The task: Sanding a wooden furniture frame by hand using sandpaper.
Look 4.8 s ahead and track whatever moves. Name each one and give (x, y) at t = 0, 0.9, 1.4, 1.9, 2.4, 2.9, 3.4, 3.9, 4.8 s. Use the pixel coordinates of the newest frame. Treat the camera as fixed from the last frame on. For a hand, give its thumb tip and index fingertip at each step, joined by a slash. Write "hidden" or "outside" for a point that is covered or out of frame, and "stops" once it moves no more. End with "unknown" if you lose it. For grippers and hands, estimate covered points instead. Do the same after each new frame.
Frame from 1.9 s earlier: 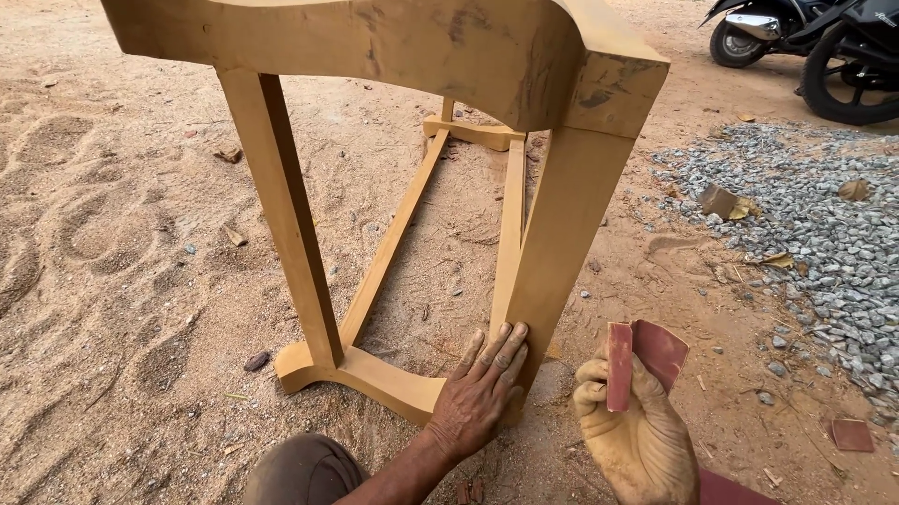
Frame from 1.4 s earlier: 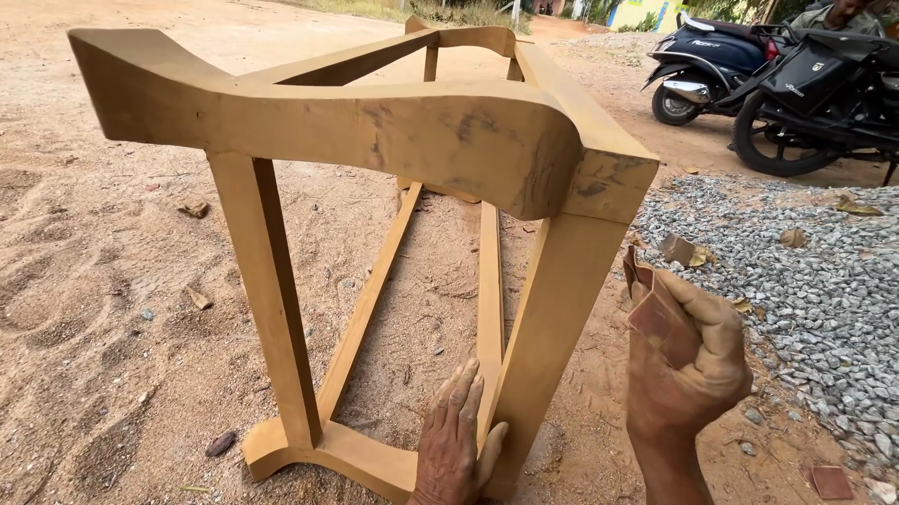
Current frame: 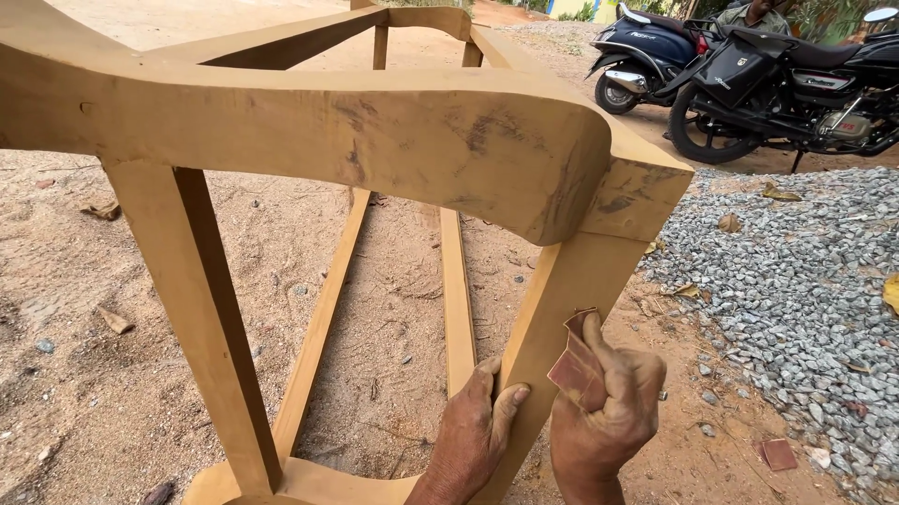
folded reddish-brown sandpaper piece: (577, 363) (604, 321) (614, 315) (584, 364) (596, 346) (604, 311) (637, 323) (634, 324) (602, 308)
right hand: (569, 352)/(596, 319) (582, 321)/(616, 284) (578, 304)/(620, 286) (584, 364)/(602, 324) (591, 333)/(607, 305) (602, 303)/(612, 269) (639, 311)/(631, 273) (630, 308)/(620, 273) (595, 307)/(598, 273)

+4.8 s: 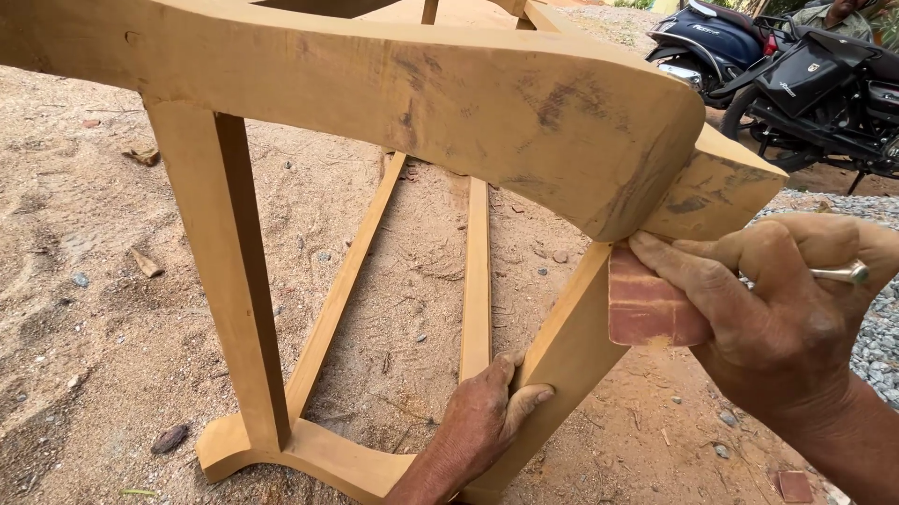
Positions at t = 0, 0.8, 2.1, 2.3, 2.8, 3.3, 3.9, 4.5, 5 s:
folded reddish-brown sandpaper piece: (650, 302) (649, 330) (628, 459) (628, 504) (692, 405) (753, 388) (739, 288) (752, 291) (714, 326)
left hand: (550, 391)/(527, 361) (548, 394)/(528, 362) (609, 503)/(632, 477) (637, 503)/(648, 479) (670, 406)/(660, 396) (688, 398)/(680, 385) (730, 31)/(609, 44) outside/(616, 19) outside
right hand: (643, 300)/(652, 263) (634, 320)/(636, 296) (644, 462)/(635, 434) (625, 483)/(645, 428) (749, 433)/(704, 364) (719, 374)/(690, 360) (707, 262)/(723, 260) (716, 273)/(726, 294) (687, 292)/(700, 323)

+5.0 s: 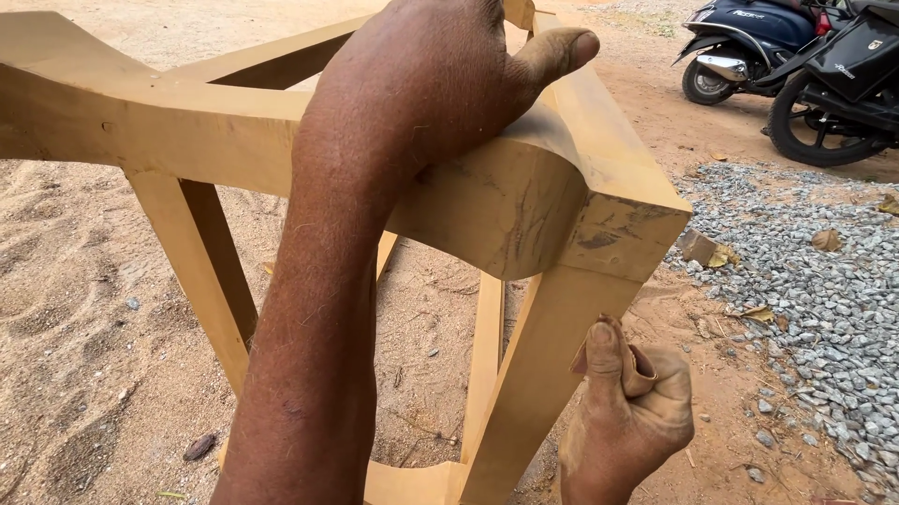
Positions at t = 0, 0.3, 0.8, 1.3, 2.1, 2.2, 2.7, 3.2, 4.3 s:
folded reddish-brown sandpaper piece: (631, 366) (655, 334) (617, 387) (633, 369) (650, 358) (662, 337) (628, 376) stops
left hand: (588, 48)/(511, 17) (592, 48)/(495, 61) (591, 42)/(499, 63) (585, 47)/(495, 55) (587, 47)/(505, 44) (589, 50)/(505, 50) (591, 46)/(513, 33) (590, 49)/(518, 27) (591, 53)/(514, 39)
right hand: (605, 330)/(618, 362) (623, 311)/(633, 352) (602, 347)/(609, 377) (608, 335)/(614, 363) (614, 330)/(623, 358) (623, 315)/(632, 346) (606, 334)/(614, 371) (601, 341)/(615, 368) (610, 336)/(617, 358)

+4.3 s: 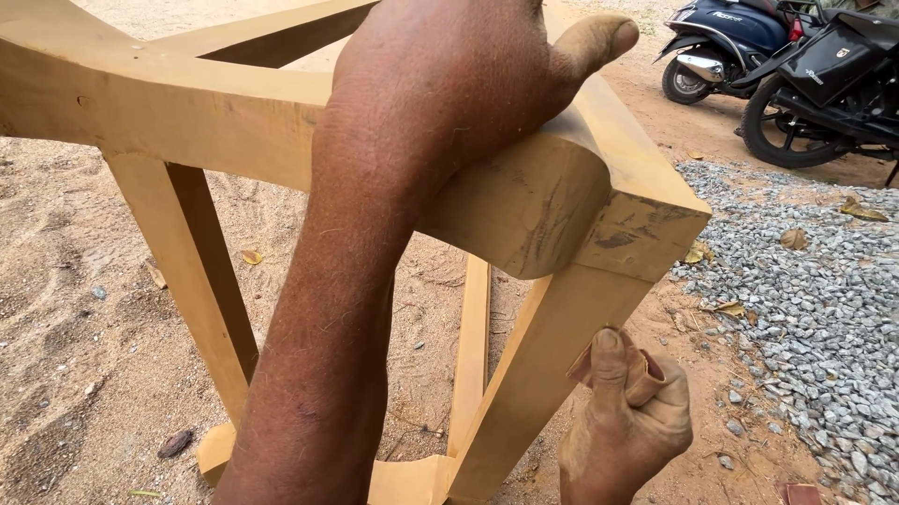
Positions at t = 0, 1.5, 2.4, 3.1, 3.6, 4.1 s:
folded reddish-brown sandpaper piece: (639, 373) (630, 374) (603, 381) (557, 394) (531, 401) (517, 367)
left hand: (630, 37)/(543, 19) (620, 32)/(529, 9) (608, 35)/(530, 49) (599, 33)/(534, 49) (611, 21)/(550, 43) (616, 24)/(534, 40)
right hand: (618, 330)/(626, 352) (605, 330)/(613, 361) (584, 340)/(596, 380) (548, 349)/(564, 388) (518, 373)/(542, 396) (511, 339)/(542, 364)

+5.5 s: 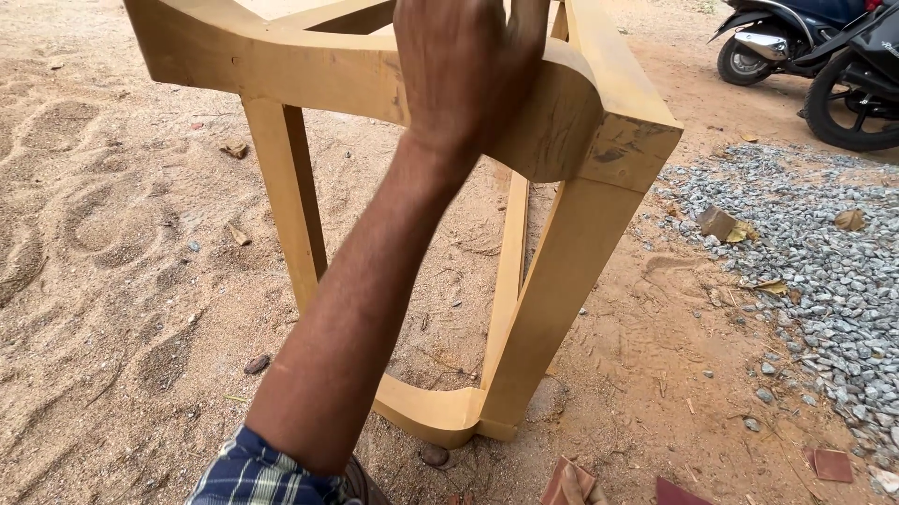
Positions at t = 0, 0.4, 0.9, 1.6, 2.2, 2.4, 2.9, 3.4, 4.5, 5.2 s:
folded reddish-brown sandpaper piece: (566, 481) (521, 472) (486, 352) (495, 347) (490, 360) (496, 361) (493, 375) (499, 386) (489, 371) (524, 226)
left hand: outside/(506, 4) (503, 468)/(491, 441) (480, 352)/(472, 339) (469, 355)/(463, 347) (465, 361)/(453, 350) (467, 372)/(458, 358) (487, 394)/(482, 348) (485, 388)/(488, 373) (497, 367)/(492, 342) (526, 210)/(525, 206)
right hand: (569, 445)/(570, 448) (539, 452)/(540, 445) (517, 364)/(530, 332) (539, 373)/(554, 329) (539, 389)/(533, 385) (527, 391)/(531, 373) (513, 406)/(512, 388) (521, 397)/(538, 372) (518, 382)/(513, 361) outside/(630, 26)

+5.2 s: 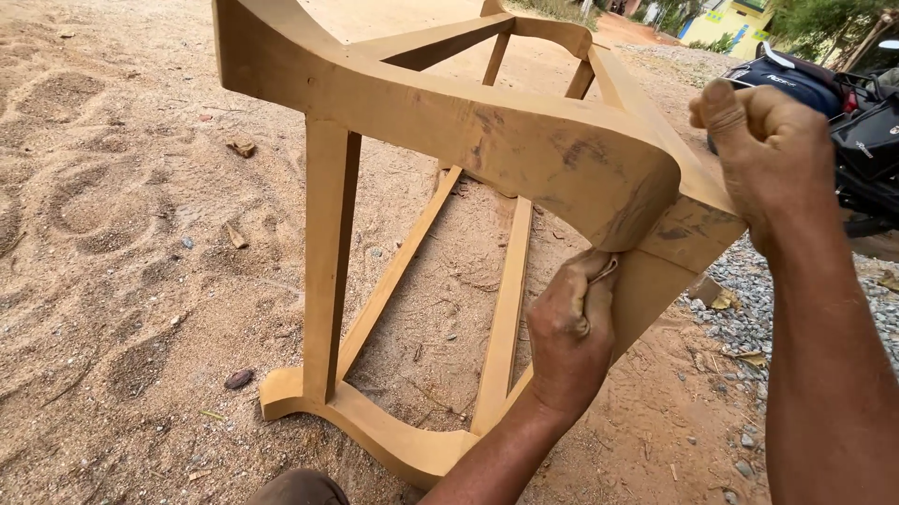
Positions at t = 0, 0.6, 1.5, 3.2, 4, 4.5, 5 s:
folded reddish-brown sandpaper piece: (596, 285) (614, 273) hidden (611, 284) (627, 287) (629, 294) hidden
left hand: (599, 270)/(598, 265) (581, 303)/(594, 251) (590, 288)/(591, 259) (588, 298)/(594, 264) (621, 311)/(618, 284) (613, 317)/(618, 296) (570, 268)/(573, 255)
right hand: (726, 79)/(727, 107) (674, 111)/(661, 155) (669, 113)/(672, 163) (669, 124)/(669, 162) unknown

